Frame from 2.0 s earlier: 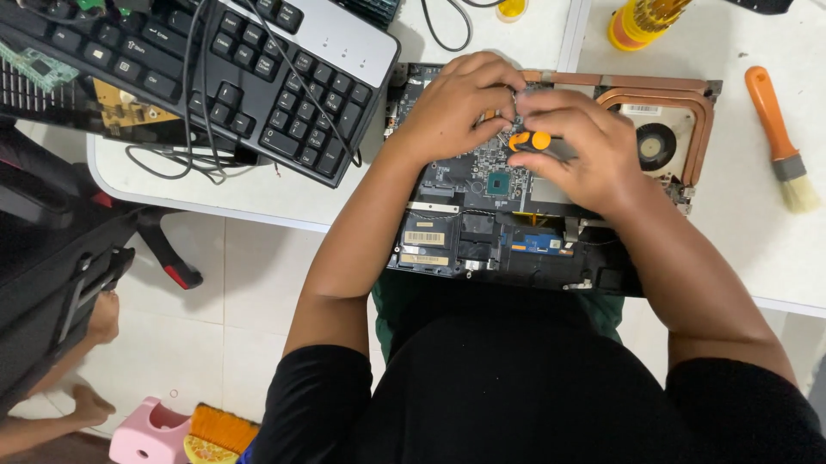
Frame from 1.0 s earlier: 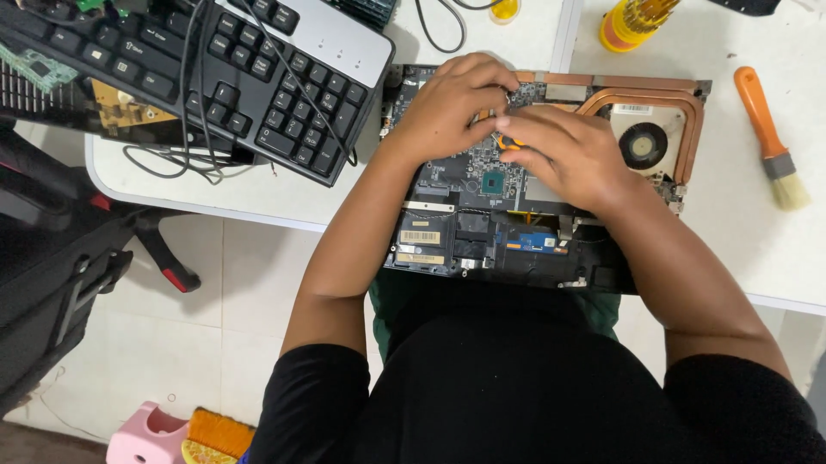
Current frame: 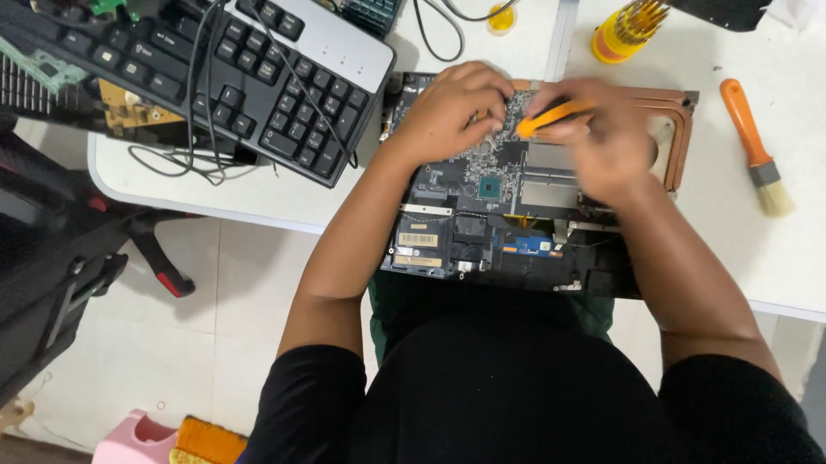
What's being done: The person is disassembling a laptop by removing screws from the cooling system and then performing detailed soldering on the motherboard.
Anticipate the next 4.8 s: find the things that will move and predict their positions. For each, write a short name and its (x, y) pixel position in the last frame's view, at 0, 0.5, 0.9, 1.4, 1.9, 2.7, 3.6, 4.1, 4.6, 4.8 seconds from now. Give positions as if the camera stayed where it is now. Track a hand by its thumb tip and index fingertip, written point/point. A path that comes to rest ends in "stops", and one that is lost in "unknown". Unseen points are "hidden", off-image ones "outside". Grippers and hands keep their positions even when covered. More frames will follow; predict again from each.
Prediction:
orange screwdriver: (555, 116) (629, 131) (646, 125) (646, 124) (589, 266) (634, 100) (630, 99) (639, 101) (648, 103) (651, 103)
left hand: (498, 123)/(498, 125) (494, 97)/(496, 101) (496, 94)/(497, 97) (542, 67)/(536, 72) (512, 196)/(509, 195) (538, 70)/(530, 72) (538, 47)/(537, 61) (527, 43)/(530, 46) (528, 86)/(524, 87) (525, 86)/(523, 90)
right hand: (555, 118)/(535, 112) (636, 97)/(605, 76) (642, 100)/(613, 81) (654, 101)/(621, 73) (591, 260)/(565, 241) (638, 79)/(610, 51) (640, 85)/(620, 47) (628, 129)/(623, 99) (644, 96)/(627, 78) (696, 96)/(712, 55)

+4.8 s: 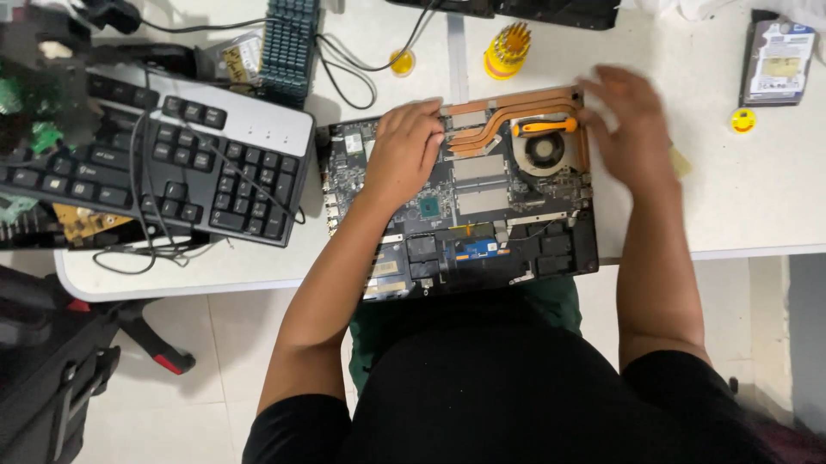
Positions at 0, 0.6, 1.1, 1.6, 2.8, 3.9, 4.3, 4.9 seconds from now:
solder wire spool with yellow label: hidden hidden outside outside (428, 175) (447, 242) (450, 240) (450, 228)
crumpled white tissue: (690, 6) outside (645, 57) stops
left hand: (438, 135)/(438, 138) (439, 135)/(437, 136) (435, 132)/(433, 132) (464, 111)/(470, 109) (453, 206)/(429, 133) (464, 250)/(449, 216) (474, 251)/(456, 221) (466, 231)/(470, 204)
right hand: (580, 111)/(581, 79) outside outside outside/(732, 2) (433, 209)/(437, 148) (462, 249)/(454, 238) (475, 243)/(462, 251) (474, 233)/(468, 233)

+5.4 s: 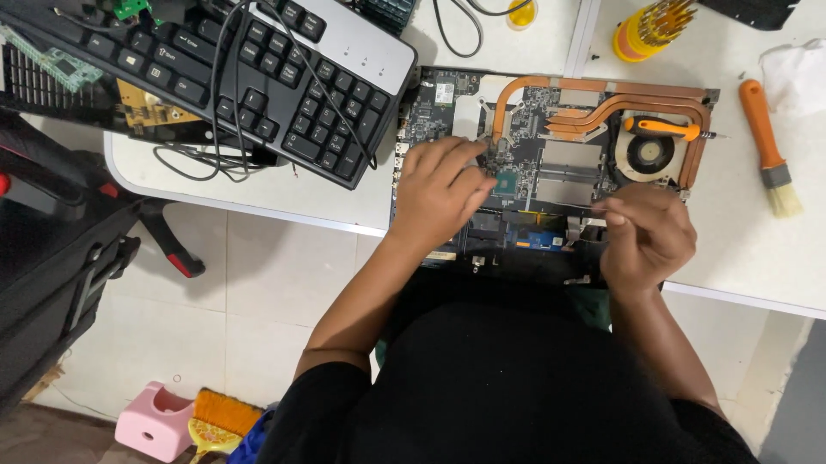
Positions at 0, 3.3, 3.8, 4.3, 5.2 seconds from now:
blue soldering iron: hidden hidden outside (795, 112) (693, 136)
small round yellow flux tub: (521, 13) hidden (529, 22) (510, 148) (527, 165)
short piece of solder wire: (581, 206) hidden (547, 14) (529, 138) (527, 139)
left hand: (497, 176)/(484, 175) (530, 35)/(561, 7) (503, 33)/(513, 15) (501, 163)/(507, 140) (509, 134)/(515, 129)

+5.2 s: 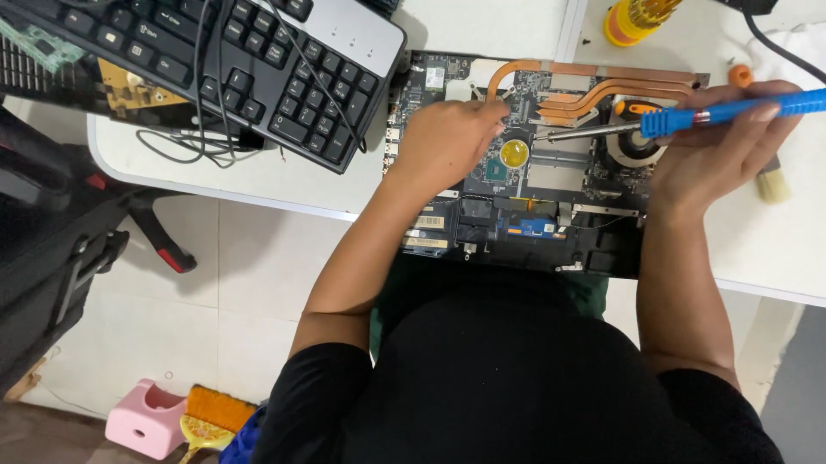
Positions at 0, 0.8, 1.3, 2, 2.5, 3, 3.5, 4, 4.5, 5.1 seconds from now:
blue soldering iron: (678, 121) (650, 128) (647, 127) stops
short piece of solder wire: (514, 126) (507, 150) stops
left hand: (495, 121)/(501, 116) (478, 144)/(478, 161) (475, 144)/(477, 161) (476, 142)/(476, 160) (477, 139)/(477, 159) stops
right hand: (768, 105)/(748, 91) (727, 115)/(722, 87) (720, 111)/(716, 86) (719, 114)/(719, 83) (721, 113)/(723, 82) (723, 115)/(722, 81) (720, 114)/(719, 85) (720, 111)/(717, 85) (725, 118)/(727, 84) (719, 117)/(718, 86)

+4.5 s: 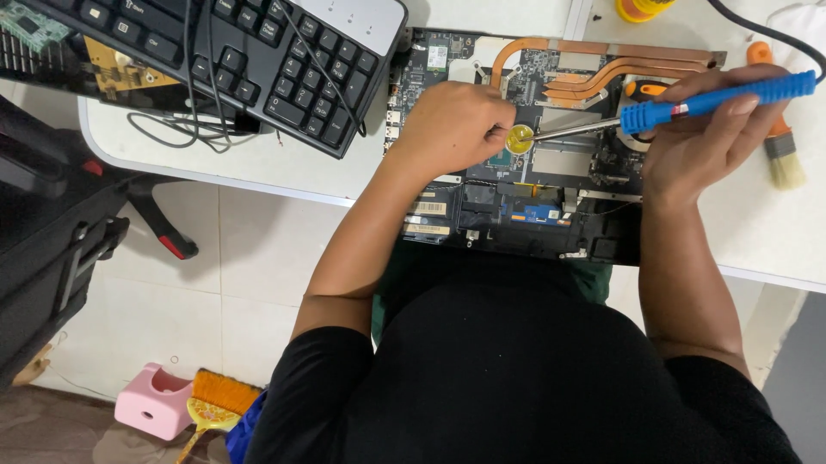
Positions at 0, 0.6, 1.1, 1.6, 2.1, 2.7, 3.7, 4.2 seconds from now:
blue soldering iron: (663, 113) (658, 114) (658, 113) (660, 114) (704, 90) (666, 71) stops
short piece of solder wire: (514, 135) (513, 135) (514, 136) (515, 137) (516, 105) stops
left hand: (490, 123)/(490, 143) (489, 124)/(487, 143) (487, 124)/(485, 143) (493, 127)/(489, 145) (497, 91)/(493, 112) (490, 93)/(492, 106) stops
right hand: (746, 99)/(750, 62) (741, 98)/(741, 64) (739, 98)/(741, 64) (743, 97)/(734, 70) (817, 78)/(791, 48) (751, 51)/(737, 29) (738, 55)/(722, 30) (741, 57)/(732, 30)

